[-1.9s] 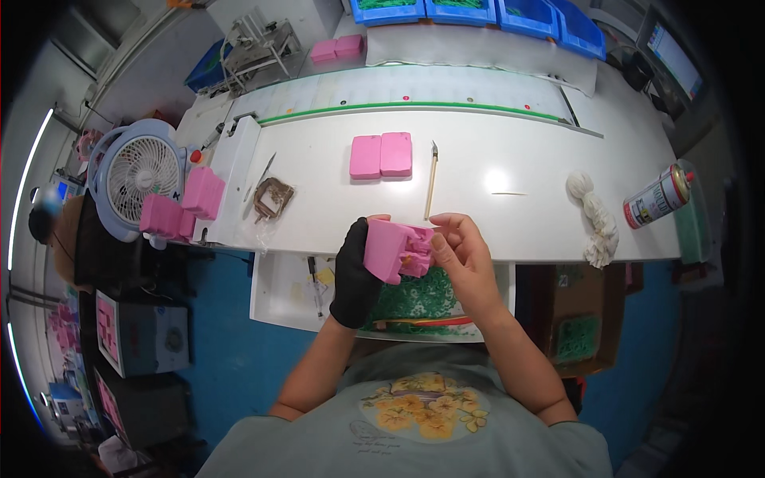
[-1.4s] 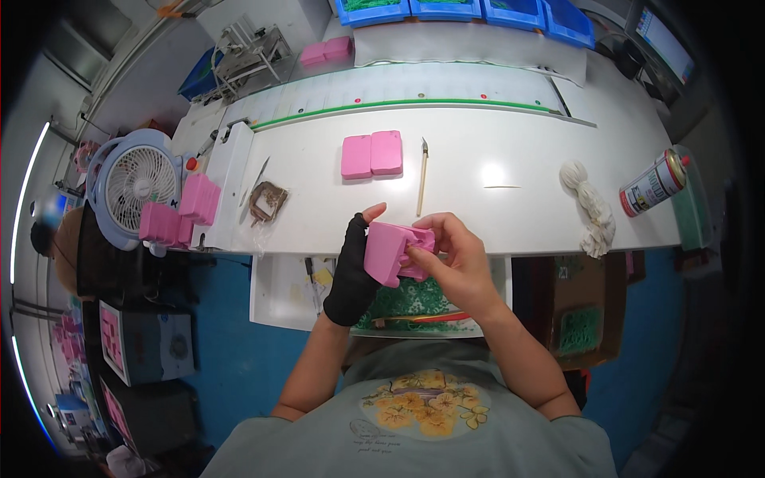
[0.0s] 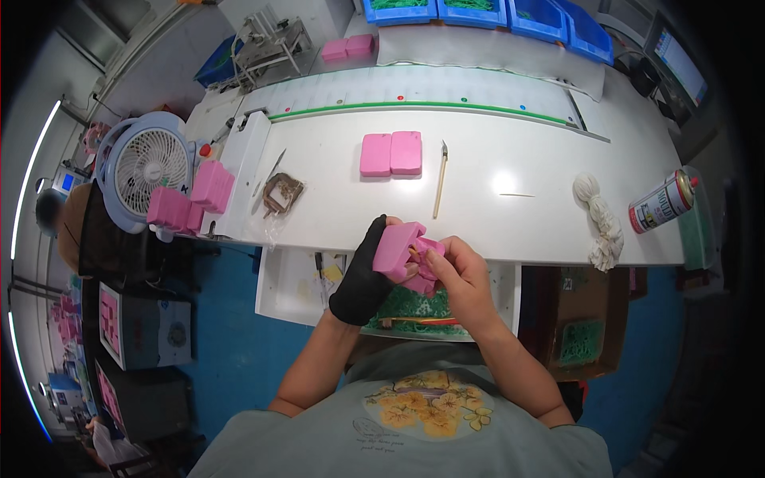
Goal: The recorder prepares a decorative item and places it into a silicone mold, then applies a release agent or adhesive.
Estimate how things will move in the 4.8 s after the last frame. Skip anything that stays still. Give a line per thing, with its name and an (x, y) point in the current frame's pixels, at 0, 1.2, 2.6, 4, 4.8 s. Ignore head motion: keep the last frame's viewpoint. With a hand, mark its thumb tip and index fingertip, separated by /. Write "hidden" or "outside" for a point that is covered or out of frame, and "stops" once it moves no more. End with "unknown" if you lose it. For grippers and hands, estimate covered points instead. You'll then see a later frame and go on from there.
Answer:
pink silicone mold: (408, 257) (397, 245) (378, 221) (390, 230) (398, 237)
left hand: (418, 269)/(410, 232) (387, 239)/(383, 218) (364, 215)/(365, 208) (381, 226)/(376, 212) (412, 248)/(381, 209)
right hand: (428, 253)/(427, 264) (421, 255)/(449, 225) (395, 258)/(399, 254) (414, 244)/(428, 227) (425, 228)/(422, 219)

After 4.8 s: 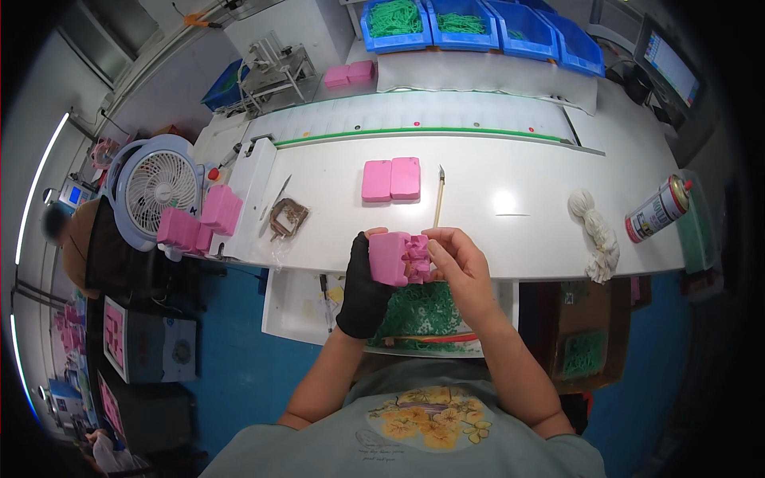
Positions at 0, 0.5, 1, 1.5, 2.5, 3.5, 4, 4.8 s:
pink silicone mold: (398, 258) (404, 264) (395, 264) (399, 269) (405, 271) (415, 261) (414, 262) (420, 291)
left hand: (412, 268)/(382, 232) (404, 259)/(394, 240) (392, 252)/(386, 245) (389, 252)/(391, 243) (391, 257)/(398, 242) (417, 264)/(402, 242) (415, 261)/(395, 238) (397, 281)/(416, 275)
right hand: (423, 249)/(420, 241) (412, 258)/(411, 246) (415, 283)/(415, 271) (421, 256)/(415, 266) (429, 258)/(427, 266) (421, 276)/(425, 260) (429, 269)/(425, 258) (431, 298)/(435, 275)

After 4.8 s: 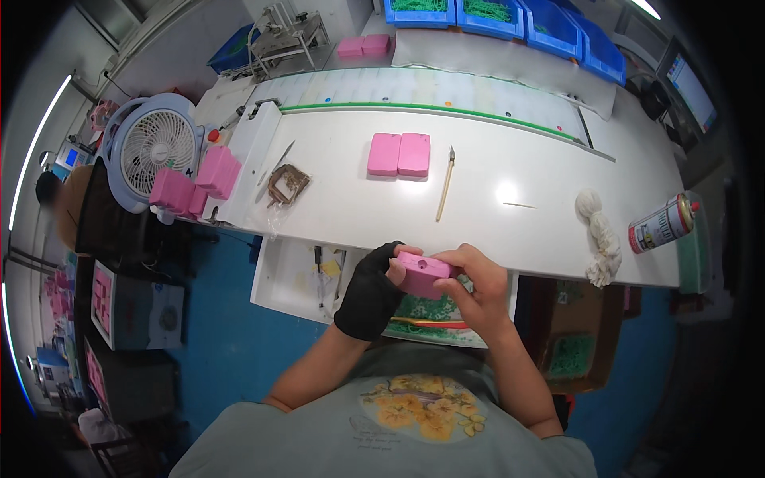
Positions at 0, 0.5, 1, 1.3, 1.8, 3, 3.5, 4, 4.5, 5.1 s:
pink silicone mold: (422, 274) (422, 270) (435, 282) (435, 274) (434, 279) (436, 258) (442, 236) (462, 200) (371, 85) (330, 76)
left hand: (400, 261)/(418, 256) (404, 264)/(414, 254) (424, 285)/(421, 265) (435, 281)/(423, 250) (444, 279)/(428, 249) (429, 265)/(428, 249) (437, 246)/(434, 223) (454, 234)/(441, 171) (384, 104)/(353, 92) (390, 102)/(363, 82)
right hand: (432, 282)/(439, 259) (432, 274)/(453, 259) (432, 292)/(440, 274) (430, 285)/(443, 267) (438, 289)/(452, 276) (440, 259)/(450, 244) (454, 229)/(451, 221) (473, 188)/(471, 185) (515, 187)/(509, 183) (551, 217)/(544, 215)

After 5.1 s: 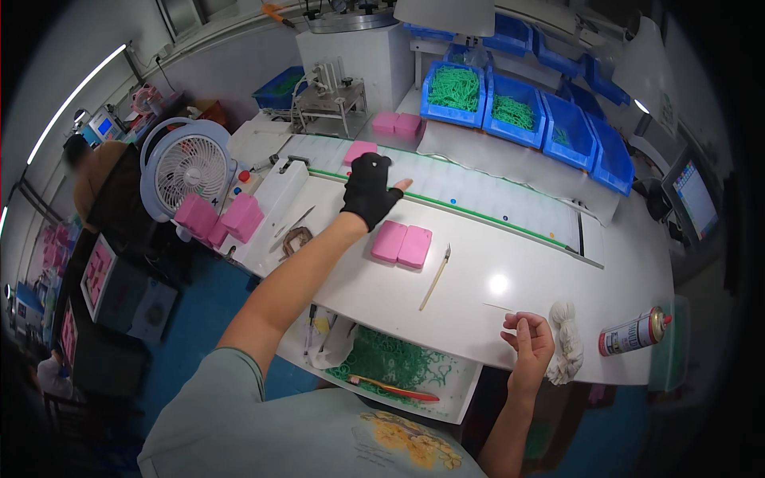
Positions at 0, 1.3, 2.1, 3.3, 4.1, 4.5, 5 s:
pink silicone mold: (415, 247) (437, 322) (445, 331) (417, 351) (404, 351) (388, 341) (396, 318)
green wax ornament: hidden hidden (444, 332) hidden (412, 349) (399, 352) (406, 323)
left hand: (407, 188)/(387, 164) (430, 344)/(429, 313) (423, 338)/(425, 305) (418, 367)/(412, 337) (408, 370)/(405, 335) (358, 331)/(411, 318) (381, 322)/(411, 295)
right hand: (523, 320)/(517, 317) (442, 331)/(443, 307) (453, 336)/(461, 311) (432, 348)/(430, 352) (424, 340)/(417, 342) (419, 348)/(410, 342) (432, 325)/(428, 323)

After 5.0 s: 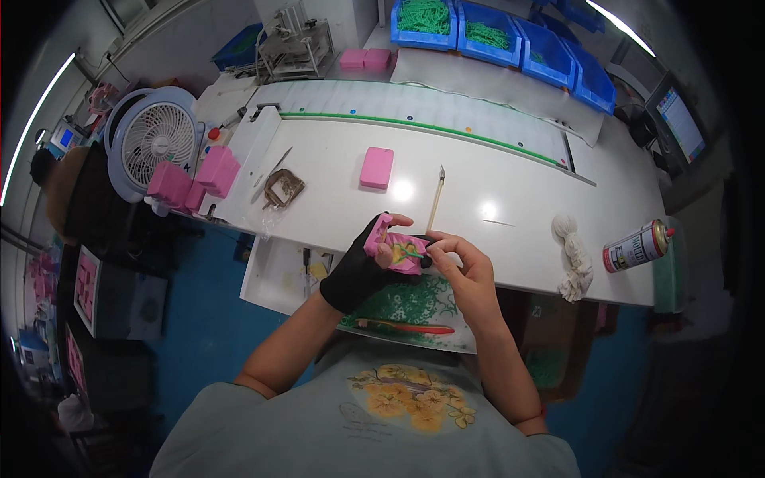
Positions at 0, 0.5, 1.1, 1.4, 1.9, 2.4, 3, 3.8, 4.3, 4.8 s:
pink silicone mold: (397, 247) (398, 258) (389, 234) (396, 241) (399, 244) (403, 243) (374, 221) (387, 235) (379, 235) (379, 235)
green wax ornament: (409, 252) (414, 264) (410, 239) (414, 247) (415, 249) (417, 252) (456, 220) (437, 255) (413, 277) (416, 280)
left hand: (384, 250)/(408, 223) (393, 267)/(411, 233) (368, 227)/(395, 209) (378, 231)/(402, 212) (383, 228)/(400, 210) (384, 224)/(403, 211) (357, 205)/(385, 201) (406, 260)/(378, 220) (418, 292)/(414, 265) (412, 285)/(416, 274)
right hand: (436, 250)/(431, 250) (431, 249)/(437, 247) (415, 258)/(425, 252) (425, 244)/(430, 251) (421, 255)/(429, 260) (424, 258)/(430, 260) (476, 226)/(470, 237) (458, 252)/(450, 267) (430, 278)/(430, 283) unknown

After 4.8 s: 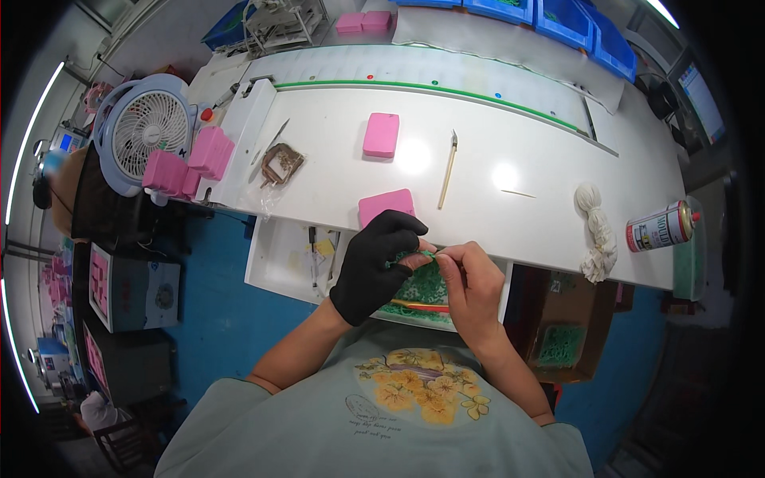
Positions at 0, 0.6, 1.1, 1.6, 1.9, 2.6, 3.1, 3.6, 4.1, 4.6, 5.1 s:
green wax ornament: (428, 255) (429, 255) (430, 256) (430, 256) (429, 255) (429, 256) (427, 255) (428, 256) (427, 257) (424, 260) (480, 241)
left hand: (424, 260)/(429, 248) (425, 262)/(428, 247) (421, 265)/(424, 248) (420, 266)/(422, 249) (423, 272)/(421, 239) (427, 272)/(420, 245) (424, 270)/(416, 248) (424, 268)/(414, 251) (422, 268)/(413, 255) (420, 268)/(413, 255) (407, 258)/(398, 235)

